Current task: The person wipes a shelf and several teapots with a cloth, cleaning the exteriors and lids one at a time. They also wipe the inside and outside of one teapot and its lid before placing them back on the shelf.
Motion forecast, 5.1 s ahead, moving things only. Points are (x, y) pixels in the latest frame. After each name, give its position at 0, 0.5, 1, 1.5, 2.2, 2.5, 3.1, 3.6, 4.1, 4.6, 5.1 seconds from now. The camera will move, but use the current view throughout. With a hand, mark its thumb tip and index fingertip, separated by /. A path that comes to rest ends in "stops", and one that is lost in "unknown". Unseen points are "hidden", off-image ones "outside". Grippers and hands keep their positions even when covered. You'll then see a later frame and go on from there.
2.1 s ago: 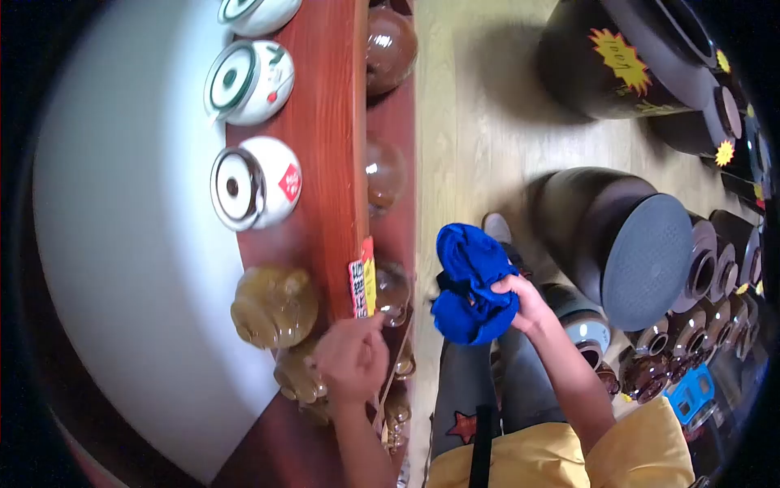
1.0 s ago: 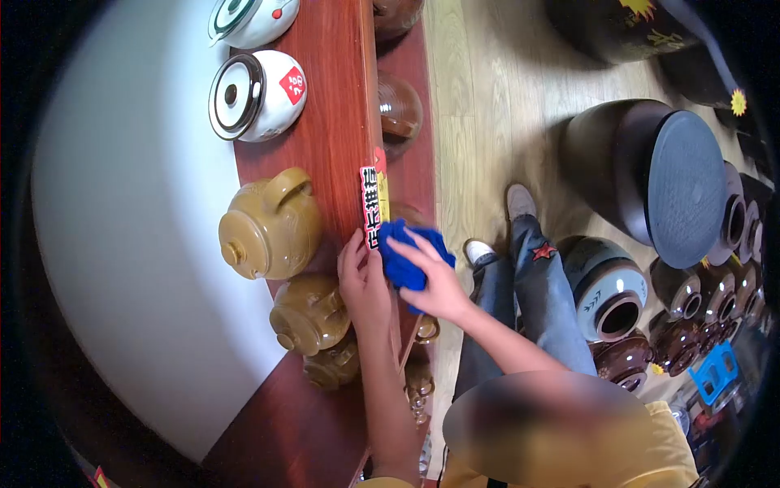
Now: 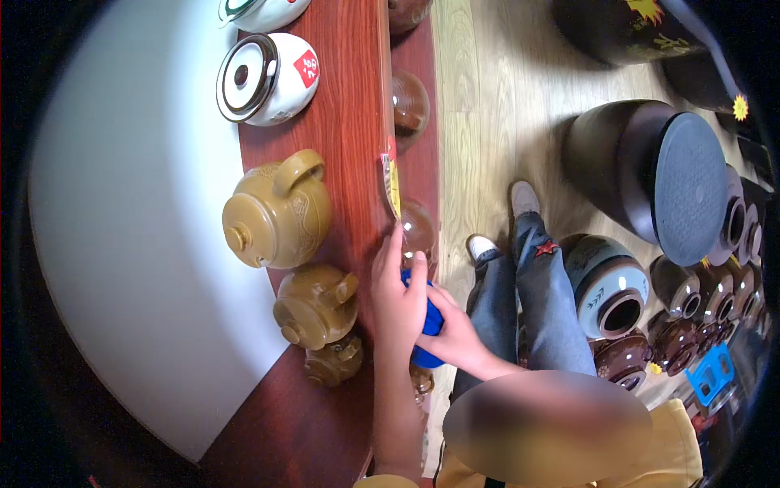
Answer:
blue cloth: (427, 320) (369, 257) (379, 226) (418, 311) (323, 191) (380, 227) (580, 443) hidden outside outside outside
left hand: (416, 256)/(398, 225) (322, 315)/(312, 291) (306, 314)/(302, 293) (280, 306)/(275, 292) (219, 208)/(229, 185) (201, 245)/(200, 209) (419, 432)/(423, 384) outside outside outside outside
right hand: (410, 334)/(415, 284) (345, 282)/(370, 204) (354, 249)/(363, 207) (399, 312)/(396, 267) (323, 245)/(297, 183) (384, 251)/(379, 193) (581, 445)/(629, 386) unknown

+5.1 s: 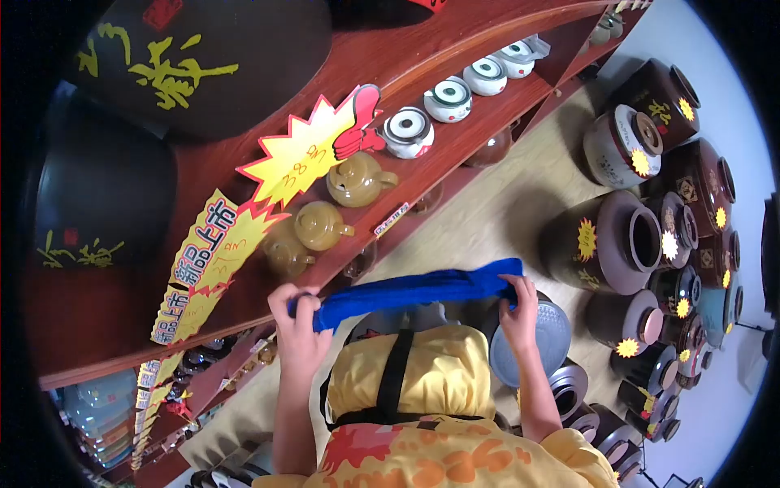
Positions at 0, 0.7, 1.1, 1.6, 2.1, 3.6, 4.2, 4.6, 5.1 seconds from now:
blue cloth: (414, 289) (415, 299) (452, 303) (435, 302) (376, 226) (358, 188) (367, 208) (375, 227) (365, 215)
left hand: (326, 314)/(317, 306) (385, 316)/(385, 287) (451, 347)/(465, 326) (421, 327)/(436, 312) (299, 175)/(314, 174) (322, 173)/(332, 167) (351, 178)/(350, 161) (324, 190)/(315, 183) (333, 193)/(325, 180)
right hand: (508, 300)/(507, 277) (501, 277)/(467, 271) (455, 298)/(457, 289) (407, 326)/(411, 314) (374, 236)/(380, 223) (346, 190)/(348, 178) (354, 225)/(361, 214) (360, 220)/(363, 208) (344, 230)/(349, 210)

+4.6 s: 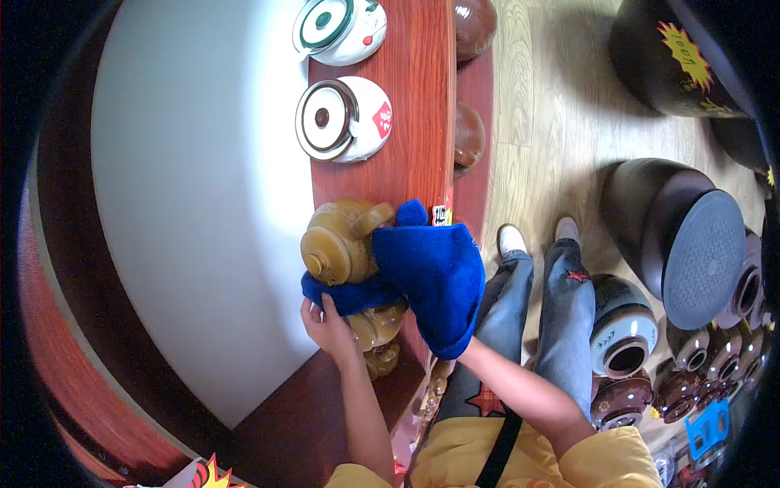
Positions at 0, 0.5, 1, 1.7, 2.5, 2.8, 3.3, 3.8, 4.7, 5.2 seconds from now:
blue cloth: (420, 278) (394, 283) (390, 270) (384, 262) (387, 262) (401, 256) (368, 245) (375, 249) (355, 235) (382, 232)
large tan ceramic teapot: (342, 240) (342, 240) (342, 240) (350, 229) (347, 225) (350, 226) (344, 232) (353, 230) (357, 235) (359, 238)
left hand: (325, 294)/(312, 291) (334, 295)/(313, 288) (287, 299)/(265, 297) (330, 244)/(313, 224) (329, 244)/(313, 223) (329, 244)/(313, 223) (328, 245)/(313, 224) (332, 249)/(305, 229) (331, 251)/(312, 231) (319, 255)/(309, 234)
right hand: (387, 308)/(383, 278) (377, 343)/(364, 309) (361, 283)/(361, 252) (365, 271)/(378, 237) (374, 295)/(384, 253) (372, 288)/(373, 240) (367, 209)/(360, 195) (388, 220)/(382, 203) (344, 251)/(332, 217) (375, 203)/(361, 202)

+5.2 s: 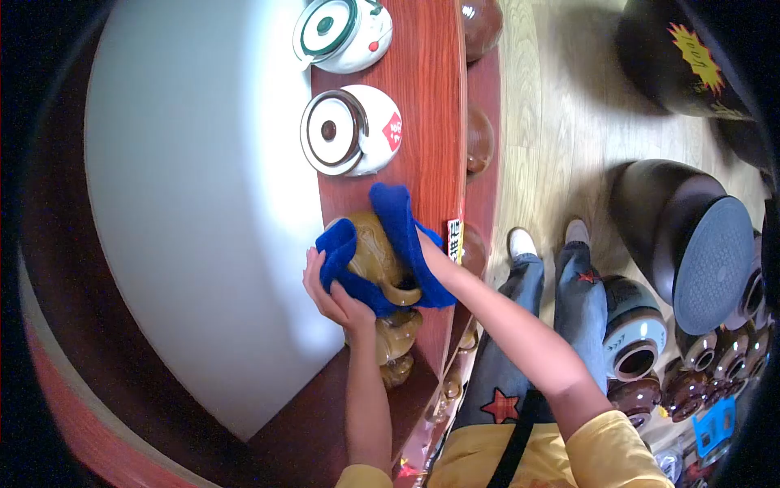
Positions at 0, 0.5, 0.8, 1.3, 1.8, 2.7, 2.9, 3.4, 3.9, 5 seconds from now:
blue cloth: (396, 250) (365, 261) (378, 250) (374, 255) (387, 241) (458, 281) (455, 290) (428, 303) (409, 281) (412, 284)
large tan ceramic teapot: (372, 254) (375, 271) (365, 262) (354, 257) (364, 254) (370, 254) (363, 260) (363, 260) (356, 260) (363, 249)
left hand: (332, 277)/(321, 255) (324, 283)/(312, 264) (326, 282)/(312, 264) (329, 280)/(316, 263) (328, 277)/(312, 262) (320, 305)/(309, 289) (300, 358)/(291, 351) (293, 338)/(302, 316) (298, 281)/(319, 254) (319, 263)/(351, 252)
right hand: (387, 221)/(372, 218) (341, 239)/(337, 232) (342, 224)/(341, 220) (384, 255)/(366, 228) (350, 216)/(345, 220) (435, 276)/(444, 265) (434, 286)/(447, 272) (427, 285)/(414, 273) (393, 291)/(396, 281) (398, 273)/(405, 264)

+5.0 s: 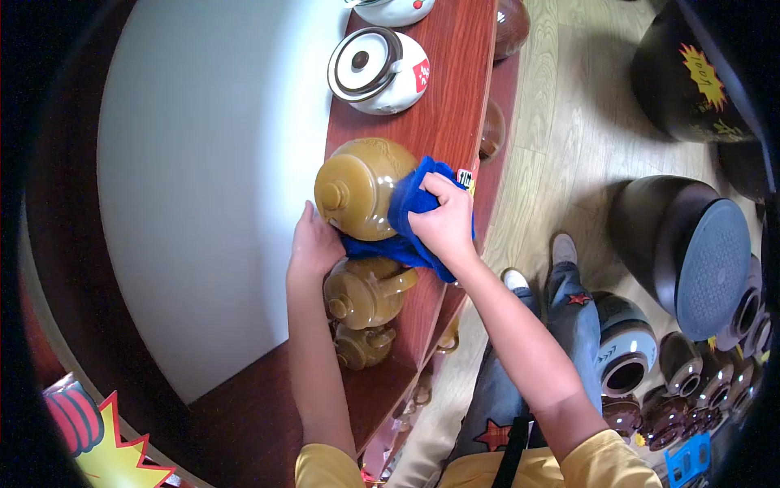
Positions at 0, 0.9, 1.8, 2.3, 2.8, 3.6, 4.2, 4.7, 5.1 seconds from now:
blue cloth: (414, 229) (411, 225) (412, 217) (442, 222) (451, 255) (440, 256) (402, 287) (407, 429) (525, 453)
left hand: (314, 196)/(350, 194) (287, 190)/(329, 172) (341, 207)/(348, 205) (344, 211)/(340, 198) (336, 235)/(331, 225) (293, 207)/(286, 202) (260, 320)/(256, 307) (328, 437)/(310, 417) outside/(422, 482)
right hand: (406, 203)/(415, 193) (402, 205)/(412, 193) (400, 204)/(414, 195) (430, 238)/(450, 200) (467, 291)/(470, 268) (460, 353)/(476, 328) (528, 355)/(539, 332) (617, 400)/(623, 373) (592, 409)/(593, 367)

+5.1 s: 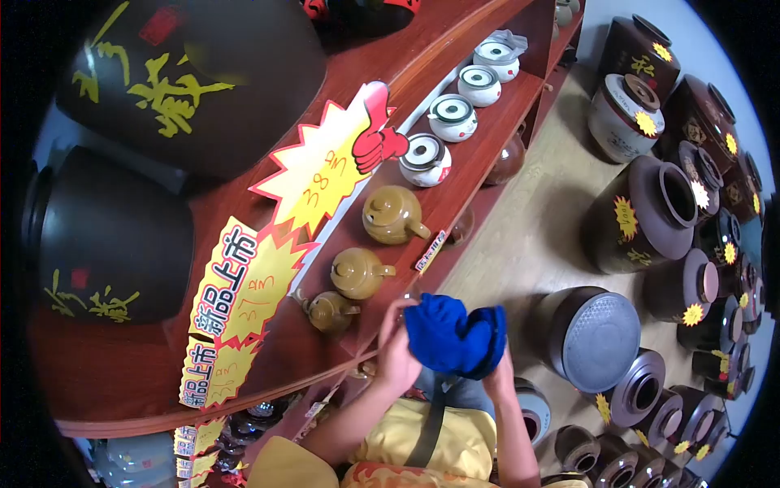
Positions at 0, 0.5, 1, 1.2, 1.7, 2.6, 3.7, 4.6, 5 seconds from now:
blue cloth: (453, 335) (499, 322) (450, 291) (388, 285) (333, 247) (340, 263) (348, 278) (403, 277) (474, 289)
left hand: (410, 317)/(412, 303) (477, 337)/(475, 319) (420, 299)/(418, 294) (347, 252)/(358, 249) (338, 189)/(318, 175) (351, 222)/(360, 215) (340, 236)/(357, 231) (379, 273)/(376, 265) (469, 328)/(475, 305)
right hand: (490, 341)/(490, 321) (524, 317)/(503, 306) (463, 317)/(457, 290) (439, 300)/(425, 294) (334, 316)/(329, 302) (326, 290)/(320, 297) (345, 291)/(340, 294) (448, 295)/(439, 287) (474, 284)/(471, 277)

